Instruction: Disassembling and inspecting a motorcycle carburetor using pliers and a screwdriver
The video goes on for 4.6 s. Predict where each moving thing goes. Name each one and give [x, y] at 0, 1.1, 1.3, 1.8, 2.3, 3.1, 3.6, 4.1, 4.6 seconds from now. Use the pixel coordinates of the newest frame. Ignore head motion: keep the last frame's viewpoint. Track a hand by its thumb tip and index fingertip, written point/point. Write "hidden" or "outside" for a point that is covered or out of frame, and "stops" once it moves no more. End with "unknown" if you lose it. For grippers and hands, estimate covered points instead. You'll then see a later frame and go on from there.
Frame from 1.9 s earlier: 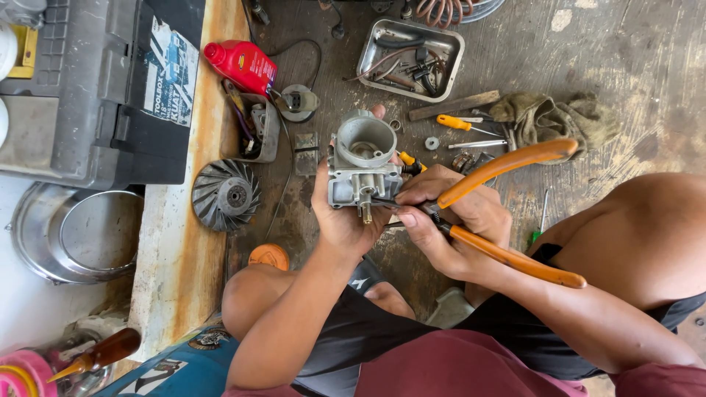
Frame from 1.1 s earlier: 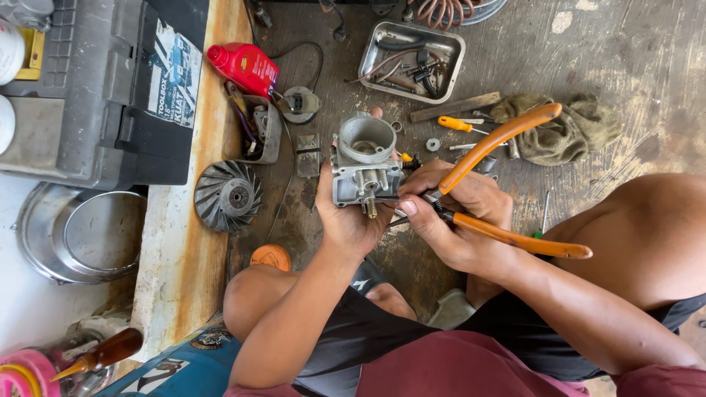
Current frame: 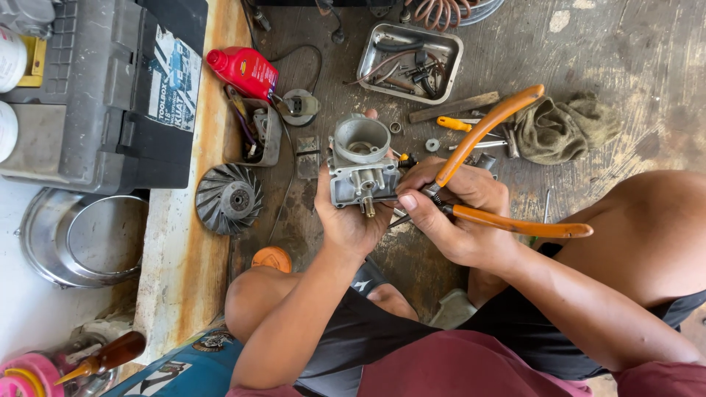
orange-handled pliers: [466, 193] [478, 217] [446, 237] [501, 171] [495, 147] [499, 180] [500, 186] [506, 194] [507, 205]
left hand: [336, 151]/[365, 136] [336, 148]/[366, 143] [333, 149]/[355, 144] [324, 144]/[348, 140] [324, 146]/[352, 141] [326, 148]/[350, 137] [327, 158]/[340, 136] [328, 160]/[338, 123] [336, 170]/[371, 152]
right hand: [405, 196]/[411, 194] [432, 216]/[421, 227] [404, 223]/[405, 223] [462, 159]/[449, 170] [470, 134]/[440, 115] [467, 168]/[441, 159] [466, 179]/[447, 169] [470, 191]/[450, 182] [470, 201]/[448, 194]

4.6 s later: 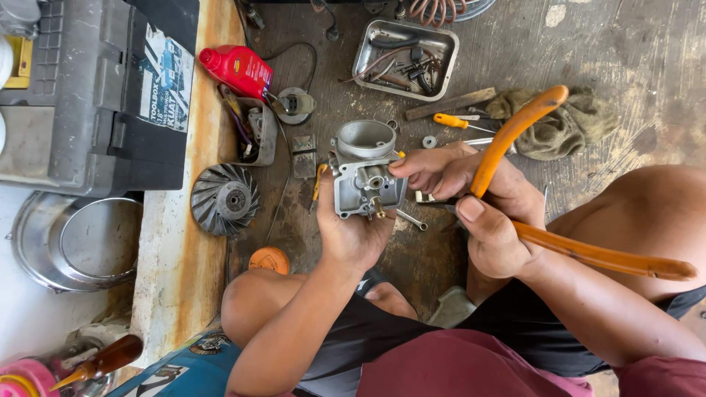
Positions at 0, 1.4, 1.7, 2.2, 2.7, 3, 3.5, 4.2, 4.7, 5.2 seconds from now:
grey metal carburetor body: [366, 172] [311, 140] [319, 143] [317, 149] [315, 150] [337, 151] [347, 157] [345, 157] [357, 161] [306, 153]
orange-handled pliers: [502, 206] [426, 157] [395, 215] [394, 206] [393, 168] [426, 167] [380, 178] [395, 177] [460, 142] [393, 163]
left hand: [330, 171]/[365, 152] [272, 126]/[300, 131] [280, 116]/[304, 125] [285, 123]/[298, 128] [279, 125]/[297, 126] [299, 126]/[305, 129] [318, 126]/[313, 126] [317, 128]/[313, 126] [361, 154]/[352, 129] [268, 127]/[283, 124]
right hand: [464, 202]/[442, 196] [413, 173]/[404, 162] [400, 227]/[405, 213] [397, 220]/[406, 212] [390, 186]/[390, 180] [434, 151]/[433, 134] [383, 174]/[384, 156] [395, 172]/[396, 155] [443, 149]/[457, 119] [401, 183]/[408, 182]

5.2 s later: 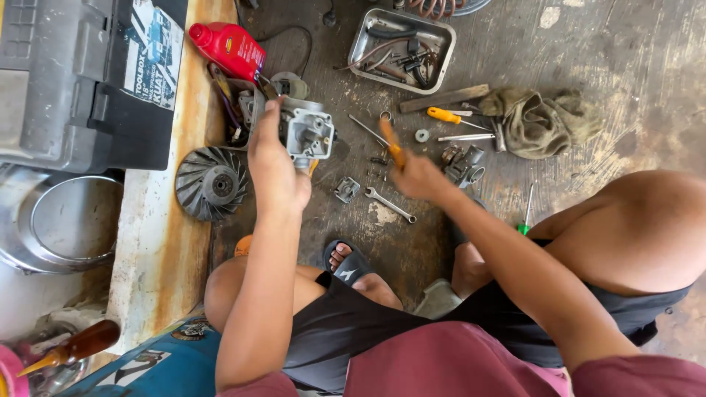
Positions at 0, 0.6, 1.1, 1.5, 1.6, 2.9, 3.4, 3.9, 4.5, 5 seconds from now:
grey metal carburetor body: [306, 132] [325, 139] [331, 145] [344, 149] [346, 151] [341, 147] [343, 149] [341, 156] [340, 158] [345, 154]
orange-handled pliers: [394, 148] [381, 221] [400, 221] stops
left hand: [267, 102]/[283, 100] [295, 112]/[304, 110] [305, 116]/[309, 113] [311, 121]/[334, 110] [309, 124]/[335, 115] [318, 160]/[305, 117] [306, 164]/[308, 113] [293, 174]/[312, 110] [295, 175]/[332, 107] [301, 148]/[329, 114]
right hand: [396, 171]/[403, 170] [404, 221]/[405, 217] [376, 147]/[368, 132] [378, 158]/[363, 138] [375, 156]/[360, 145] [380, 156]/[406, 139] [382, 165]/[406, 151] [378, 186]/[392, 186] [374, 194]/[381, 197] [365, 156]/[377, 147]

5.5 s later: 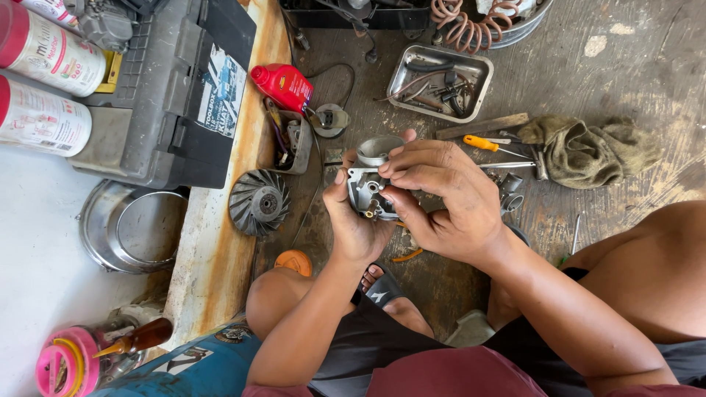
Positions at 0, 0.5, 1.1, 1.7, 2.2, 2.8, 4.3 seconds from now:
grey metal carburetor body: [374, 183] [377, 184] [377, 180] [341, 164] [323, 169] [321, 169] [326, 156]
left hand: [336, 172]/[362, 153] [339, 172]/[367, 155] [352, 168]/[392, 149] [310, 181]/[315, 150] [298, 193]/[277, 136] [299, 172]/[267, 150] [292, 145]/[312, 132]
right hand: [382, 179]/[390, 173] [385, 177]/[389, 174] [372, 198]/[374, 193] [353, 212]/[346, 203] [368, 190]/[364, 188] [364, 190]/[362, 186] [432, 147]/[423, 138]

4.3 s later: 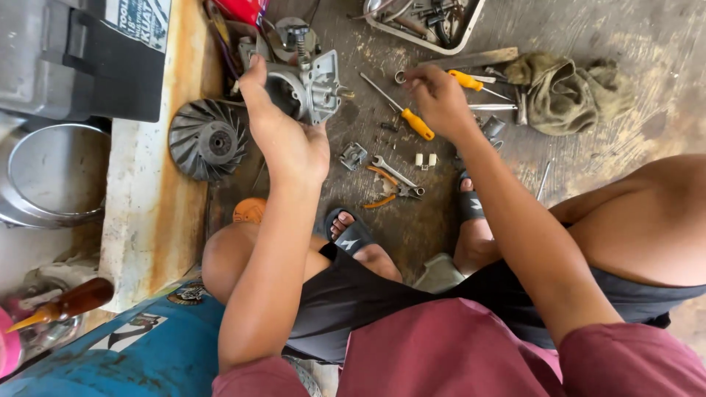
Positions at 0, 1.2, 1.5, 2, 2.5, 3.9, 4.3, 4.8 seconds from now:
grey metal carburetor body: [301, 86] [337, 92] [336, 94] [391, 109] [411, 140] [423, 146] [417, 146] [371, 127]
cream plastic carburetor float: [426, 160] [406, 124] [437, 95] [506, 105] [486, 107] [488, 109] [476, 110] [401, 68]
left hand: [255, 67]/[281, 52] [303, 80]/[301, 51] [294, 72]/[303, 46] [376, 82]/[384, 43] [423, 120]/[440, 115] [456, 146]/[454, 134] [448, 132]/[454, 113] [387, 104]/[382, 88]
right hand: [419, 86]/[407, 76] [419, 118]/[406, 107] [449, 84]/[438, 60] [518, 98]/[533, 70] [507, 102]/[510, 71] [489, 144]/[482, 75] [473, 109]/[466, 75] [399, 77]/[420, 53]

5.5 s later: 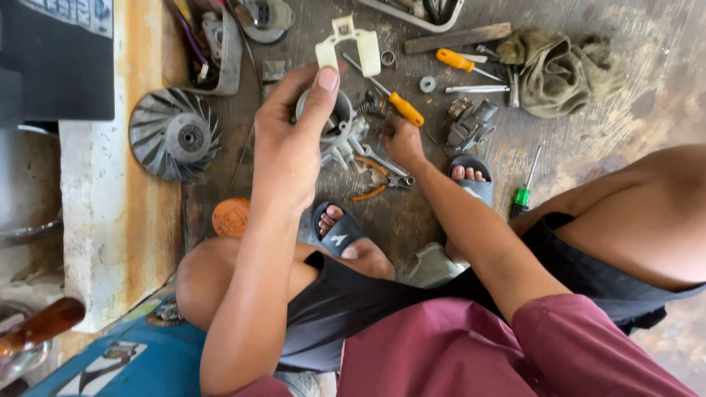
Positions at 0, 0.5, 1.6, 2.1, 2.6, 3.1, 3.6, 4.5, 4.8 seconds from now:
grey metal carburetor body: [334, 124] [337, 120] [384, 155] [390, 162] [396, 164] [393, 169] [391, 163] [367, 146] [375, 148]
cream plastic carburetor float: [347, 49] [354, 46] [423, 107] [425, 119] [430, 128] [442, 134] [450, 141] [416, 102] [421, 108]
small metal float needle valve: hidden hidden [545, 61] [550, 97] [537, 106] [507, 91] [485, 109] [431, 87] [433, 93]
left hand: [329, 82]/[338, 68] [334, 81]/[347, 69] [401, 134]/[415, 108] [405, 147]/[418, 124] [411, 153]/[424, 131] [422, 162]/[433, 136] [425, 172]/[427, 137] [400, 137]/[389, 103] [402, 137]/[398, 107]
right hand: [386, 137]/[387, 129] [387, 131]/[394, 129] [575, 59]/[526, 38] [552, 116]/[555, 59] [544, 124]/[536, 96] [514, 106]/[509, 83] [500, 126]/[504, 91] [508, 103]/[472, 65] [495, 96]/[509, 36]

